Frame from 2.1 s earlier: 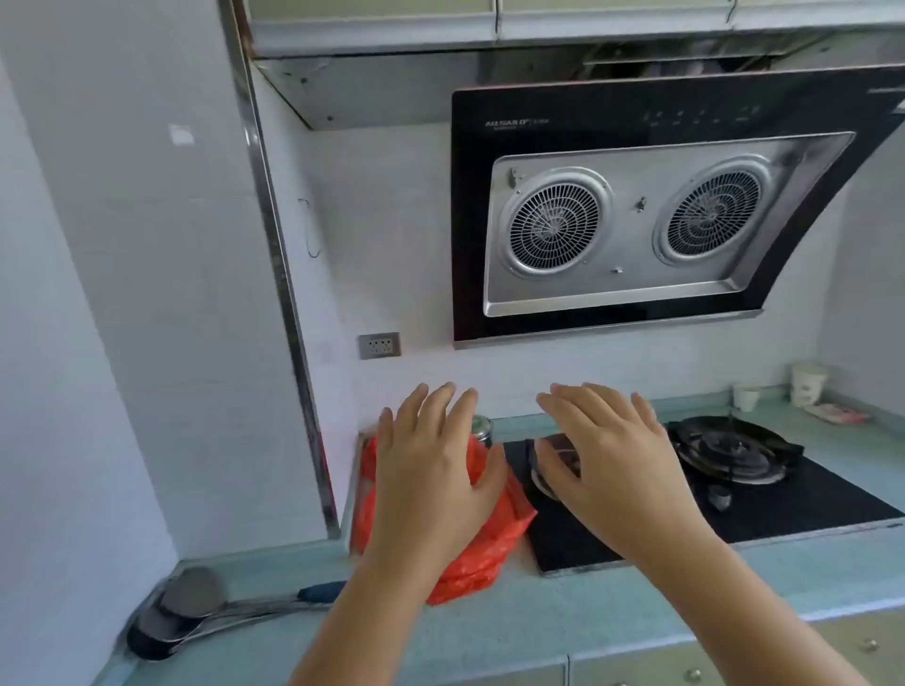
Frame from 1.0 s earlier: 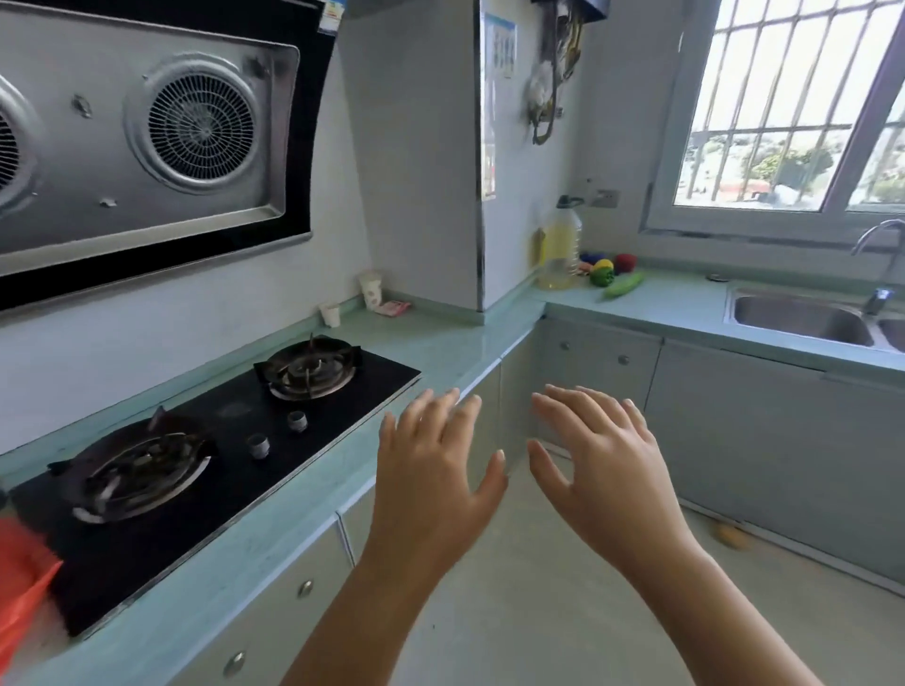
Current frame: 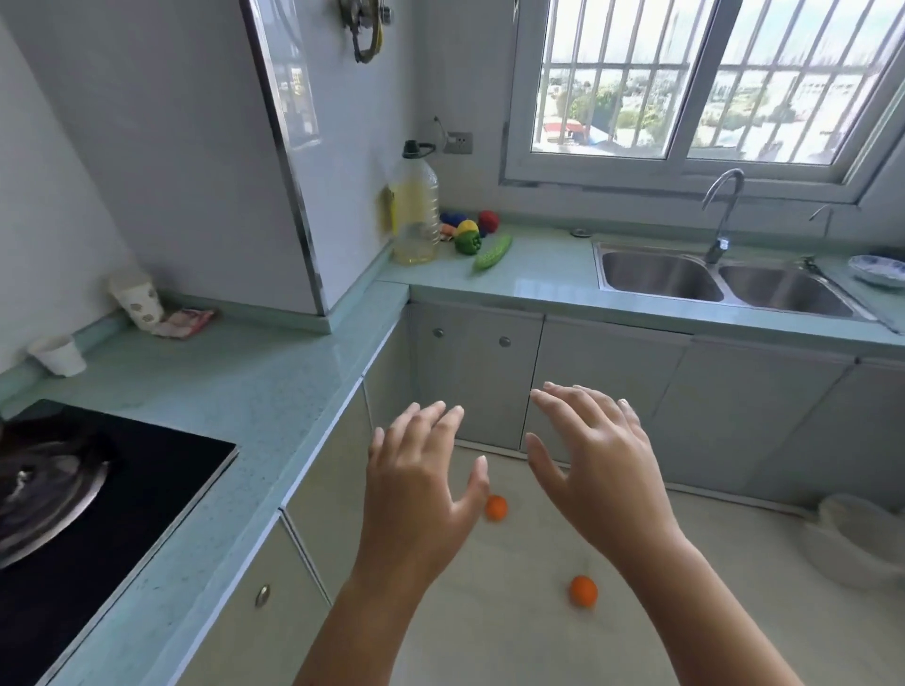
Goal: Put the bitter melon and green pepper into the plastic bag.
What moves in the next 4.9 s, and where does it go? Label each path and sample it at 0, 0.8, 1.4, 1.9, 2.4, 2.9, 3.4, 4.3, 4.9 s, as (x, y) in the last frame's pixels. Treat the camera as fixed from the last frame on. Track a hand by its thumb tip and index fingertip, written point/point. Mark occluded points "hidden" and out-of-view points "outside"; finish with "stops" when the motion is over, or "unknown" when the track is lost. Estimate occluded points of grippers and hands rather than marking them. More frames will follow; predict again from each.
left hand: (478, 456)/(458, 412) (503, 275)/(494, 263) (482, 234)/(476, 229) (462, 205)/(460, 203) (470, 210)/(466, 209) (491, 222)/(483, 223) (474, 233)/(465, 236) (477, 255)/(466, 237) (479, 248)/(465, 233)
right hand: (535, 433)/(537, 401) (531, 266)/(534, 260) (504, 227)/(507, 226) (479, 205)/(484, 200) (491, 217)/(494, 205) (513, 226)/(512, 217) (498, 239)/(493, 231) (499, 254)/(489, 249) (499, 255)/(491, 251)

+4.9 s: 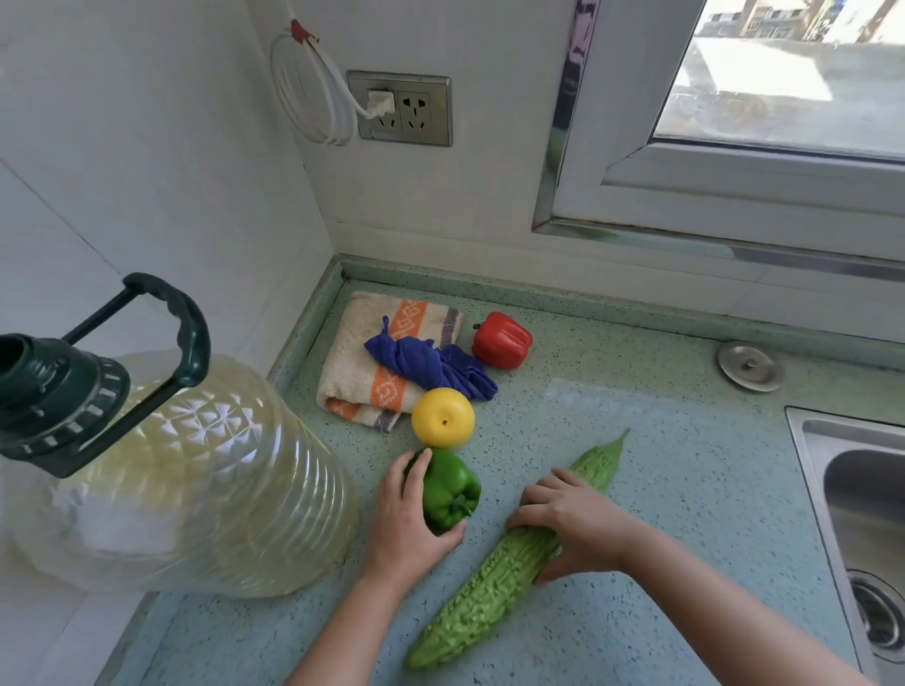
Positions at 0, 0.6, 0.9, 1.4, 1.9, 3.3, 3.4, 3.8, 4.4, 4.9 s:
green bitter melon: (523, 556) (589, 571) (660, 564) (669, 609) outside hidden hidden hidden hidden hidden
green bell pepper: (444, 491) (432, 509) (538, 545) outside outside hidden hidden hidden hidden hidden
left hand: (467, 521)/(428, 447) (466, 538)/(410, 467) (592, 585)/(518, 501) outside outside unknown
right hand: (532, 580)/(504, 519) (580, 591)/(565, 529) (661, 595)/(658, 533) (680, 663)/(664, 581) outside unknown

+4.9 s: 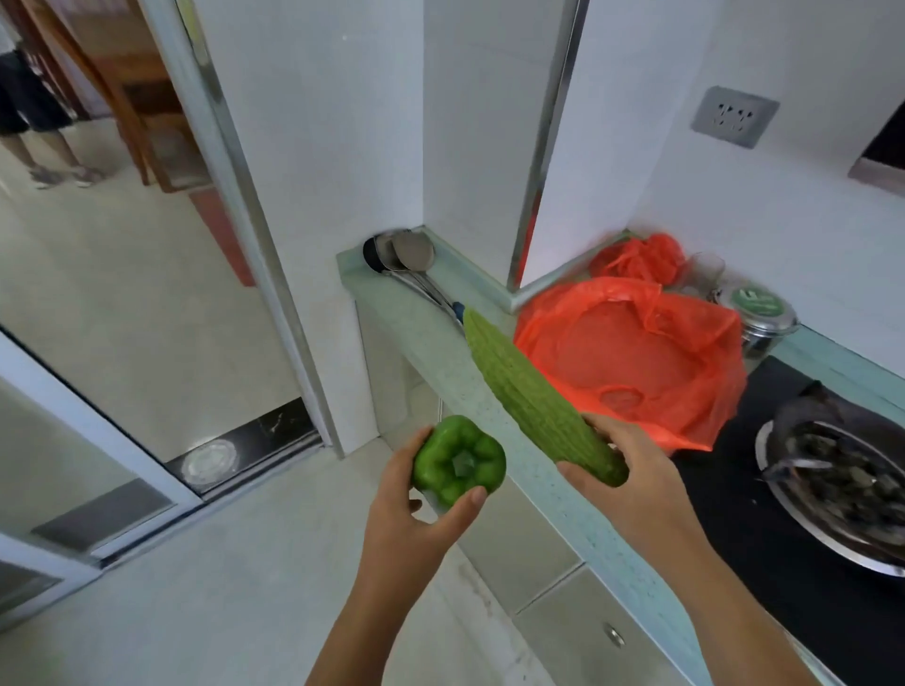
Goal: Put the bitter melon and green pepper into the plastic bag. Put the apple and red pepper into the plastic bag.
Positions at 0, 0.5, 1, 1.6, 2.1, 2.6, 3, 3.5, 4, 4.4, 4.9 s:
green bitter melon: (570, 437) (580, 351) (635, 345) (621, 369) (631, 362) (630, 360) (630, 360) (630, 360) (630, 360) (630, 360) hidden
green bell pepper: (458, 463) (472, 358) (553, 300) (568, 300) (634, 303) (675, 342) (671, 350) (654, 348) (656, 346) (656, 346) hidden
left hand: (485, 498)/(440, 426) (490, 377)/(462, 333) (565, 306)/(551, 282) (576, 304)/(569, 287) (639, 303)/(638, 293) (678, 350)/(688, 321) (668, 365)/(678, 329) (643, 361)/(659, 331) (688, 404)/(713, 406) (792, 631)/(832, 644) unknown
right hand: (559, 466)/(574, 413) (566, 361)/(585, 332) (623, 345)/(644, 334) (606, 356)/(630, 350) (643, 352)/(669, 341) (686, 356)/(708, 368) (681, 371)/(708, 376) (679, 352)/(700, 360) (691, 456)/(736, 455) outside unknown

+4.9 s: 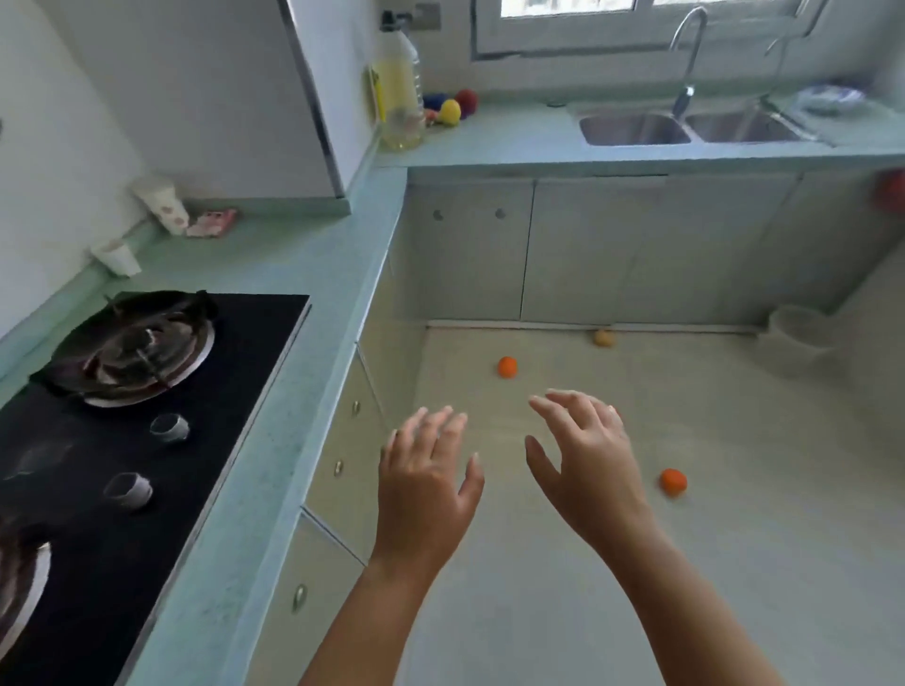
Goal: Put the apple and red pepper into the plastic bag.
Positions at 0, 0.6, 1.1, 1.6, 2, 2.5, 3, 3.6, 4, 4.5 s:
left hand: (471, 452)/(461, 421) (502, 293)/(496, 282) (482, 205)/(478, 202) (527, 116)/(521, 115) (507, 115)/(500, 117) (458, 89)/(453, 92) (449, 84)/(446, 88) (454, 98)/(446, 101) (458, 114)/(447, 99) (457, 104)/(448, 98)
right hand: (534, 433)/(537, 405) (552, 296)/(557, 288) (522, 201)/(527, 197) (555, 124)/(558, 115) (535, 112)/(535, 105) (483, 89)/(483, 79) (467, 82)/(468, 73) (464, 93)/(466, 84) (460, 98)/(462, 88) (458, 105)/(459, 91)

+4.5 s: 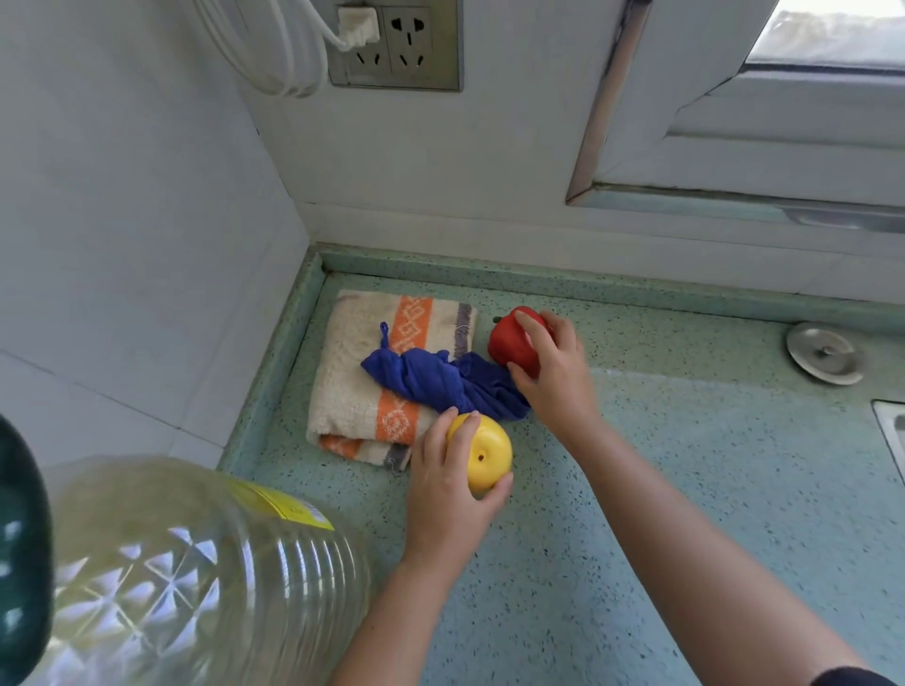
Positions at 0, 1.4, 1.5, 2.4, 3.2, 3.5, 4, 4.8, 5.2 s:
yellow apple: (477, 453) outside outside hidden hidden hidden hidden hidden hidden
red bell pepper: (520, 341) outside outside hidden hidden hidden hidden hidden hidden
left hand: (513, 469)/(480, 409) outside outside unknown
right hand: (514, 365)/(521, 315) outside unknown

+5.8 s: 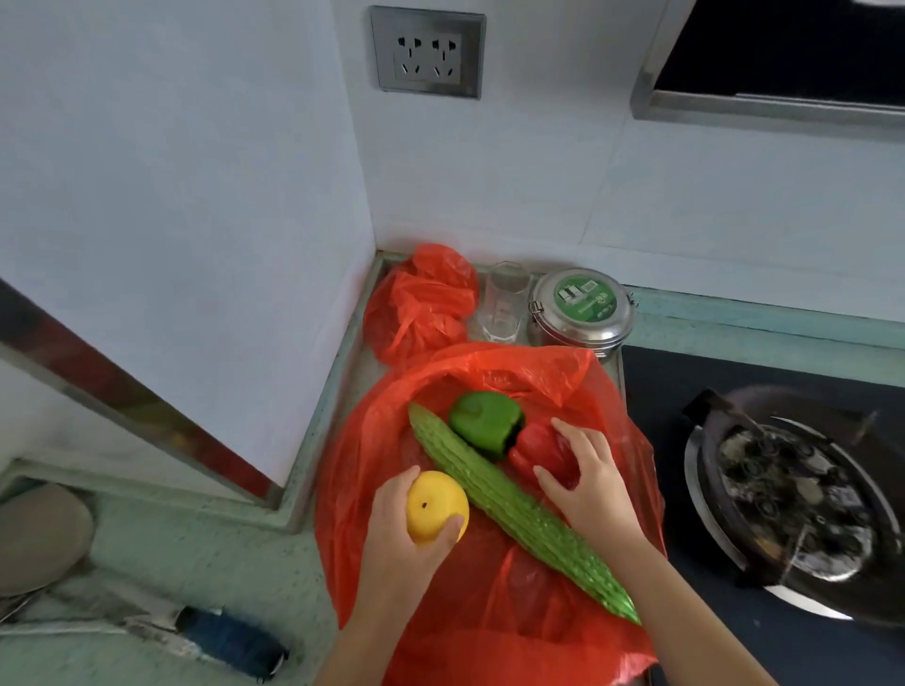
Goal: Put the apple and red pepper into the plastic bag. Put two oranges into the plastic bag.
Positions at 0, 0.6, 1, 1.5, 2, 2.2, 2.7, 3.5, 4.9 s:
left hand: (462, 522)/(424, 464) (465, 521)/(416, 458) (456, 525)/(408, 468) outside/(688, 665) outside unknown
right hand: (534, 467)/(550, 416) (536, 464)/(556, 411) (558, 489)/(582, 430) outside unknown

